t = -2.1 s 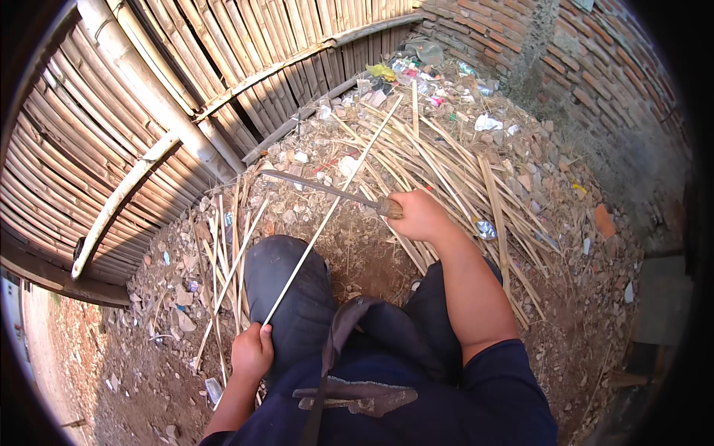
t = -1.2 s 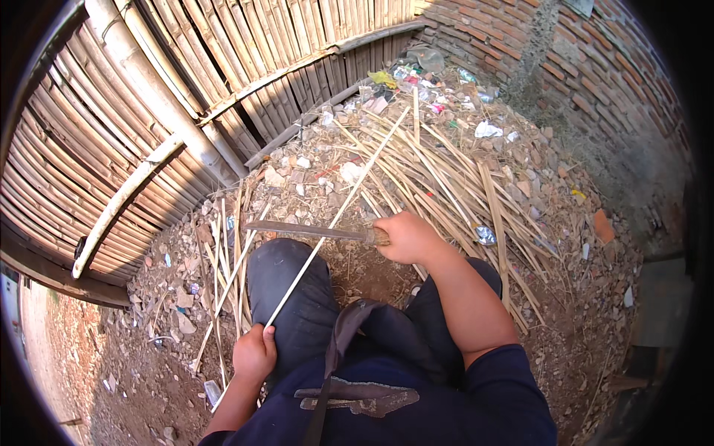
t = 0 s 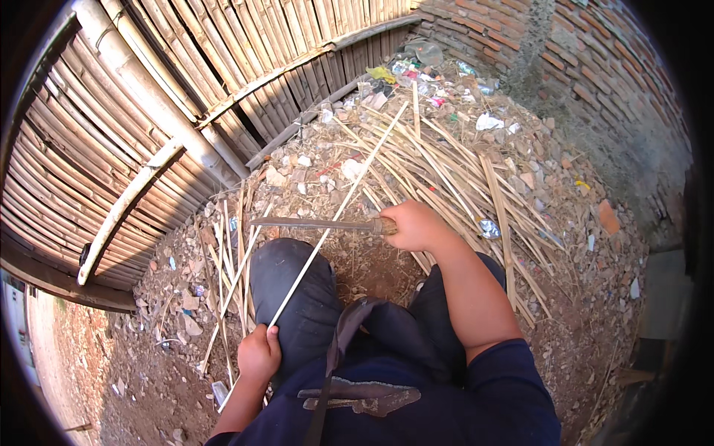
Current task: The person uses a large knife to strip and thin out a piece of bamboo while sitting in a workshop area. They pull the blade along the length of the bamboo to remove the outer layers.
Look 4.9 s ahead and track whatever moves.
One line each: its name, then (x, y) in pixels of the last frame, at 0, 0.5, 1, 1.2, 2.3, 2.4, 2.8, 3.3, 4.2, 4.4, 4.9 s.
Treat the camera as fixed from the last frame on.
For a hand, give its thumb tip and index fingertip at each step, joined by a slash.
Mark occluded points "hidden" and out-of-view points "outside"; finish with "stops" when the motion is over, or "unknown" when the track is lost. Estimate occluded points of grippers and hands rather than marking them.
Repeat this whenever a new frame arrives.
large knife with wooden handle: (328, 224) (337, 194) (326, 229) (323, 230) (327, 224) (325, 226) (318, 237) stops
right hand: (390, 240)/(386, 229) (386, 226)/(387, 214) (384, 244)/(384, 234) (380, 246)/(383, 237) (385, 245)/(385, 235) (385, 245)/(384, 236) (379, 247)/(378, 238) (376, 252)/(379, 239) unknown

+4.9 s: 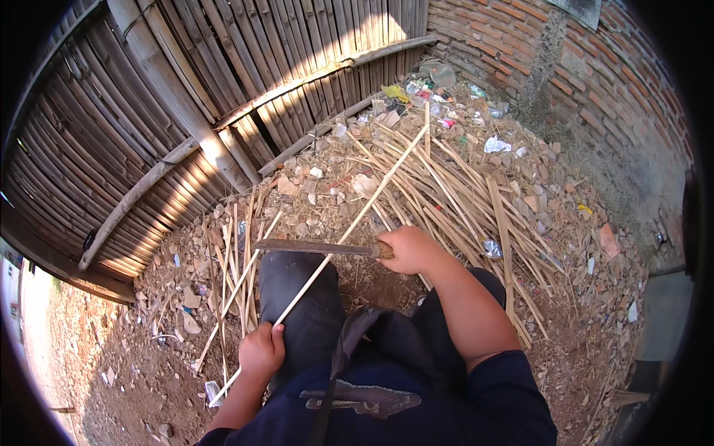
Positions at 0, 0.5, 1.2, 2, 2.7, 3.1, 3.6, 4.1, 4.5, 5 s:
large knife with wooden handle: (328, 248) (326, 248) (325, 250) (325, 250) (338, 221) (347, 205) (349, 200) (329, 241) (322, 251) (346, 216)
right hand: (384, 262)/(387, 252) (384, 262)/(388, 252) (381, 263)/(386, 252) (379, 263)/(385, 253) (390, 250)/(388, 237) (394, 242)/(395, 235) (391, 238)/(394, 229) (387, 255)/(387, 247) (384, 262)/(384, 252) (390, 246)/(395, 236)

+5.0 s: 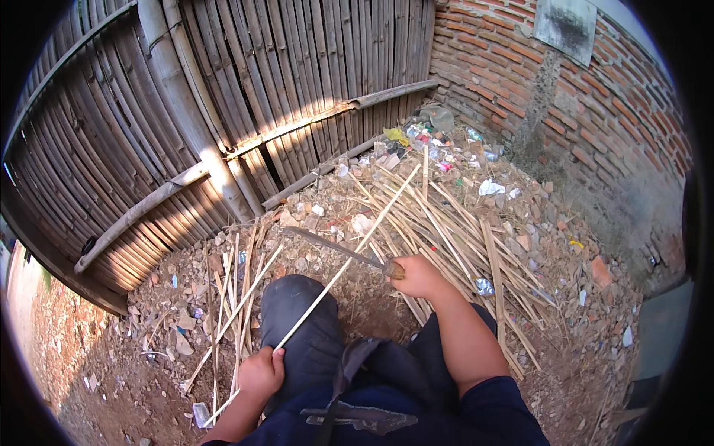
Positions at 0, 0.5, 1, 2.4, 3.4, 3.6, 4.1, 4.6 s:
large knife with wooden handle: (348, 252) (340, 262) (339, 263) (338, 263) (337, 265) (347, 263) (350, 254) (366, 243)
long thin bamboo strip: (336, 277) (336, 276) (337, 276) (334, 276) (334, 276) (337, 278) (338, 280) (347, 289)
right hand: (388, 282)/(393, 273) (384, 288)/(389, 279) (383, 288)/(390, 279) (381, 291)/(387, 282) (388, 287)/(390, 276) (392, 286)/(397, 276) (395, 284)/(397, 276) (405, 274)/(408, 267)

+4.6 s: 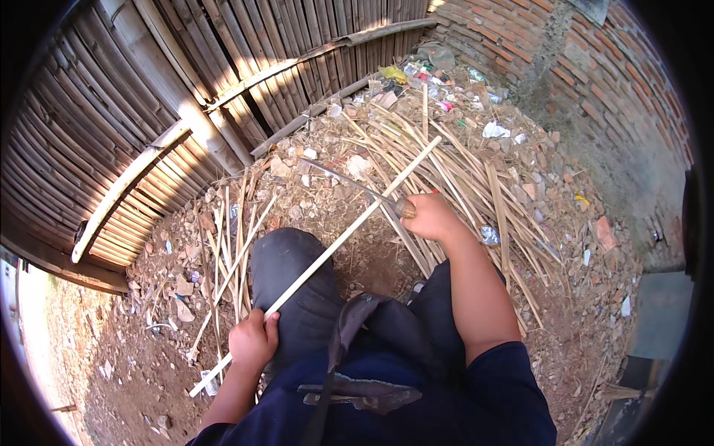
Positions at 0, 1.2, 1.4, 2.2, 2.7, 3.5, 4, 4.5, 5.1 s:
large knife with wooden handle: (360, 187) (335, 234) (362, 197) (325, 207) (328, 223) (309, 242) (313, 242) (313, 238) (321, 224)
long thin bamboo strip: (341, 240) (347, 249) (347, 237) (333, 238) (318, 234) (319, 239) (321, 250) (328, 242) (330, 240)
left hand: (273, 313)/(261, 326) (272, 317)/(260, 329) (268, 316)/(258, 329) (257, 313)/(252, 328) (255, 325)/(249, 332) (267, 325)/(254, 333) (265, 322)/(252, 333) (266, 317)/(253, 328) (268, 312)/(256, 324)
right hand: (405, 221)/(408, 214) (392, 250)/(404, 238) (404, 241)/(414, 230) (385, 225)/(384, 214) (384, 241)/(385, 229) (373, 250)/(371, 239) (372, 248)/(372, 239) (372, 246)/(376, 235) (374, 241)/(380, 230)

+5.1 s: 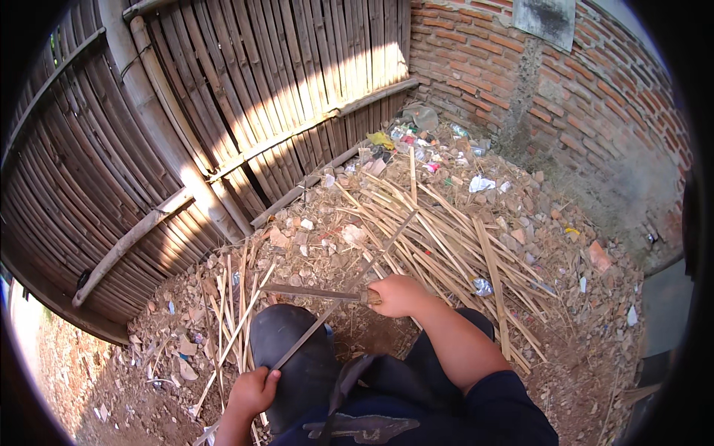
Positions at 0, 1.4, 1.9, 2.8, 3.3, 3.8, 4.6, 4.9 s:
large knife with wooden handle: (324, 293) (323, 293) (334, 272) (326, 283) (323, 283) (325, 284) (335, 275) (340, 267)
right hand: (374, 306)/(378, 297) (372, 304)/(376, 293) (378, 293)/(382, 283) (373, 301)/(378, 292) (372, 302)/(377, 292) (373, 303)/(378, 291) (380, 295)/(381, 283) (383, 297)/(382, 287)

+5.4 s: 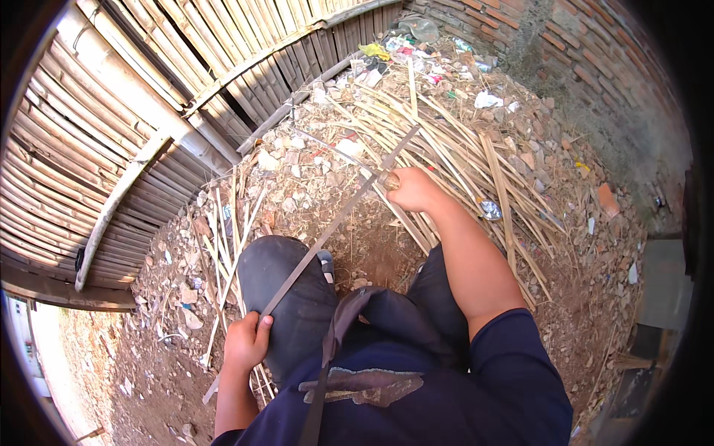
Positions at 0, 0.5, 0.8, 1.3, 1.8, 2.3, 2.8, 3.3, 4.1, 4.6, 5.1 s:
large knife with wooden handle: (347, 157) (323, 190) (310, 227) (315, 208) (330, 182) (324, 191) (332, 178) stops
right hand: (387, 199)/(391, 189) (379, 216)/(379, 203) (373, 230)/(372, 217) (376, 225)/(376, 211) (381, 212)/(382, 199) (378, 214)/(377, 201) (382, 209)/(387, 200) stops

